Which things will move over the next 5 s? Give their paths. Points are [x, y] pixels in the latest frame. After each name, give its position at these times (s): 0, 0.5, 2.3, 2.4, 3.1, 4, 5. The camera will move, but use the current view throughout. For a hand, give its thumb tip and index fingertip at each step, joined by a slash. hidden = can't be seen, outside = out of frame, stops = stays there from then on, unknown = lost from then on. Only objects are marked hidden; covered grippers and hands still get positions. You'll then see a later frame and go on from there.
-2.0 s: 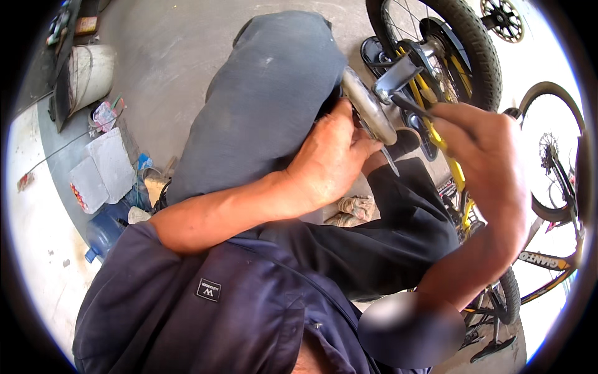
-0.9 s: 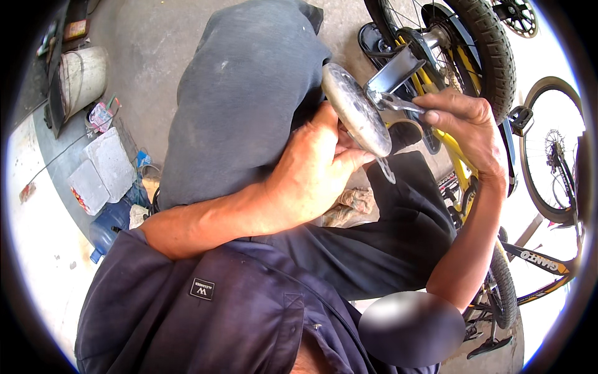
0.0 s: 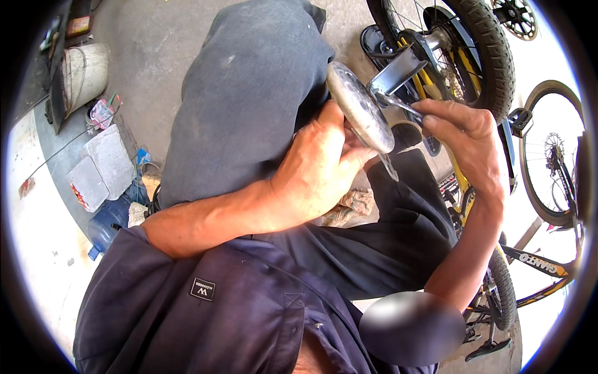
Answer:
silver open-end wrench: [406, 107] [402, 106] [403, 103] [404, 105] [466, 103] [400, 101] [443, 90]
slim metal wrench: [386, 164] [385, 159] [384, 158] [384, 159] [387, 155] [384, 157] [381, 149]
left hand: [371, 147]/[365, 105] [362, 141]/[357, 96] [360, 146]/[353, 87] [361, 145]/[352, 85] [358, 137]/[354, 102] [359, 146]/[349, 74] [357, 136]/[354, 100]
right hand: [426, 123]/[418, 107] [429, 127]/[424, 114] [425, 117]/[416, 103] [425, 117]/[417, 104] [470, 124]/[464, 107] [418, 111]/[410, 96] [459, 113]/[452, 100]

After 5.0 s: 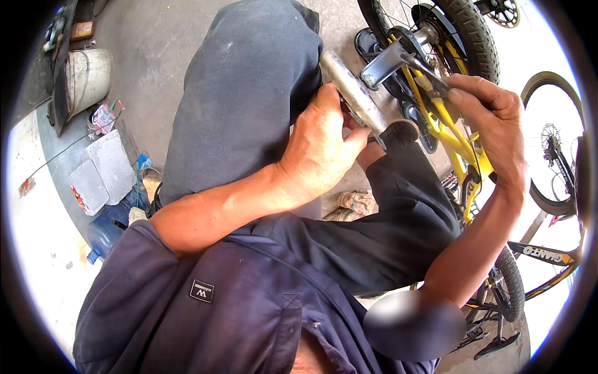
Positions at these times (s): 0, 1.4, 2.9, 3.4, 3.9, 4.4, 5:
silver open-end wrench: [432, 77] [392, 91] [410, 80] [451, 94] [409, 106] stops
slim metal wrench: [377, 139] [381, 142] [379, 133] [376, 118] [371, 108] [375, 113] [373, 117]
left hand: [354, 129]/[349, 93] [360, 134]/[343, 67] [373, 124]/[358, 100] [383, 122]/[370, 98] [381, 122]/[372, 96] [357, 97]/[367, 95] [356, 97]/[362, 100]
right hand: [449, 97]/[441, 86] [412, 100]/[403, 88] [426, 93]/[420, 82] [432, 113]/[432, 121] [393, 133]/[409, 132] [395, 132]/[414, 138] [392, 133]/[412, 142]

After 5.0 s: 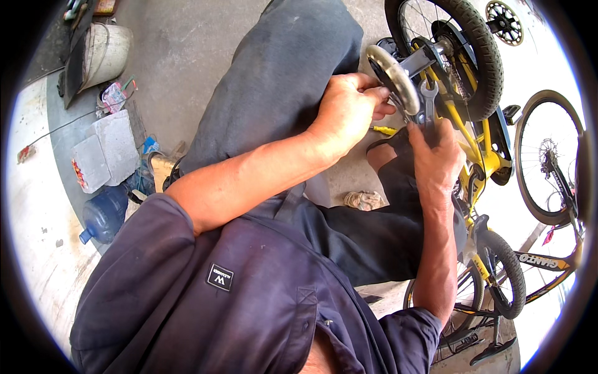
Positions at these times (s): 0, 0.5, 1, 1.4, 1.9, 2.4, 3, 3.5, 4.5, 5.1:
silver open-end wrench: [429, 106] [460, 103] [436, 97] [427, 102] [418, 99] [416, 98] [417, 95] [417, 91] [422, 80] [427, 97]
slim metal wrench: [399, 108] [403, 123] [402, 129] [409, 131] [412, 131] [412, 132] [413, 134] [407, 127] [406, 131] [404, 130]
left hand: [386, 89]/[389, 94] [384, 90]/[388, 90] [374, 96]/[382, 96] [373, 98]/[383, 97] [374, 102]/[382, 96] [372, 103]/[382, 97] [375, 98]/[384, 99] [395, 119]/[391, 89] [390, 122]/[384, 96] [394, 119]/[384, 98]
right hand: [412, 126]/[429, 135] [434, 121]/[442, 128] [442, 116]/[444, 102] [433, 116]/[428, 100] [427, 110]/[421, 98] [428, 110]/[423, 94] [433, 113]/[432, 98] [434, 108]/[431, 95] [442, 89]/[447, 87] [437, 107]/[436, 97]

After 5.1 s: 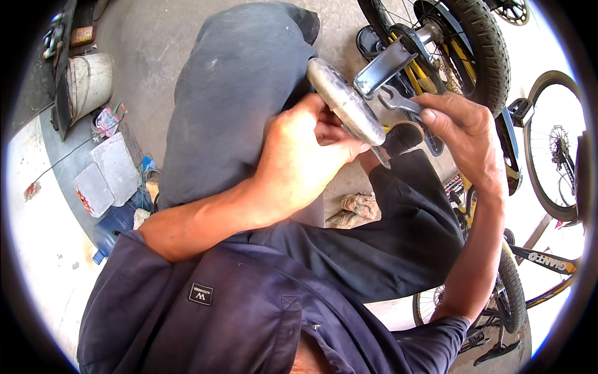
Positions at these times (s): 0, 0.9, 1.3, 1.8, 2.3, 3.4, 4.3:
silver open-end wrench: [407, 105] [396, 99] [390, 98] [389, 102] [410, 99] [395, 99] [386, 100]
left hand: [362, 141]/[351, 115] [360, 149]/[349, 118] [356, 156]/[347, 120] [363, 147]/[349, 115] [361, 140]/[341, 82] [360, 147]/[345, 119] [363, 146]/[347, 116]
right hand: [420, 118]/[420, 103] [408, 112]/[401, 90] [403, 109]/[396, 88] [407, 119]/[403, 103] [435, 117]/[432, 104] [409, 108]/[397, 86] [406, 118]/[401, 97]

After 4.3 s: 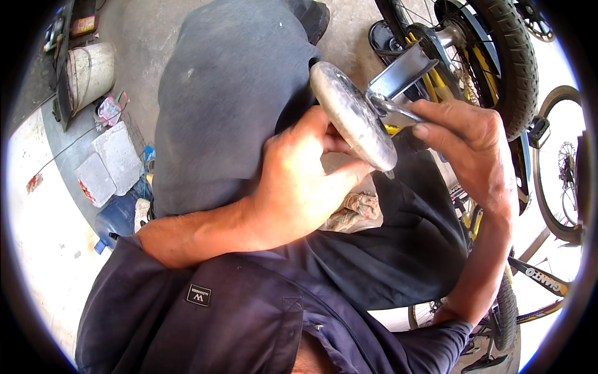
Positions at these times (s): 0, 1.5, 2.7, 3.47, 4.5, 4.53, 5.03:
silver open-end wrench: [400, 110] [405, 108] [423, 115] [406, 109] [400, 109] [400, 109] [415, 101]
slim metal wrench: [388, 173] [388, 172] [383, 160] [386, 168] [387, 170] [386, 170] [384, 165]
left hand: [371, 161]/[355, 126] [368, 160]/[354, 129] [364, 150]/[344, 76] [369, 157]/[355, 124] [363, 159]/[356, 113] [362, 159]/[356, 111] [368, 154]/[350, 124]
right hand: [420, 134]/[416, 109] [419, 119]/[412, 96] [445, 128]/[442, 112] [416, 126]/[409, 99] [416, 128]/[416, 106] [416, 129]/[416, 107] [430, 118]/[431, 99]

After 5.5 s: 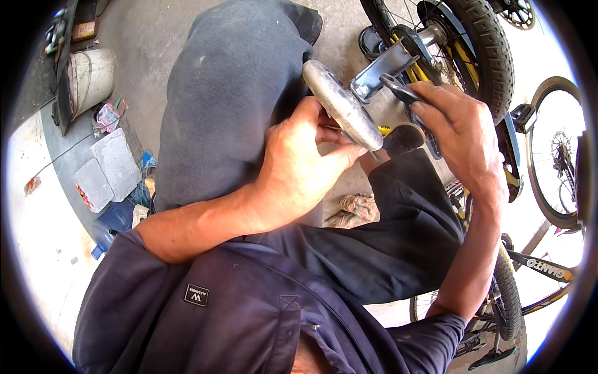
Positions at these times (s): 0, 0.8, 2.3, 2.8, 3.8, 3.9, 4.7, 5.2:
silver open-end wrench: [406, 93] [388, 105] [416, 87] [399, 98] [389, 97] [388, 96] [433, 61] [425, 87]
left hand: [354, 147]/[336, 76] [361, 153]/[348, 100] [360, 144]/[345, 112] [361, 151]/[350, 110] [362, 151]/[351, 103] [361, 151]/[350, 103] [361, 140]/[343, 108] [367, 138]/[350, 107]
right hand: [422, 108]/[418, 89] [410, 119]/[402, 99] [432, 106]/[427, 95] [409, 116]/[403, 92] [409, 112]/[399, 91] [410, 112]/[399, 91] [441, 83]/[437, 70] [429, 111]/[429, 86]

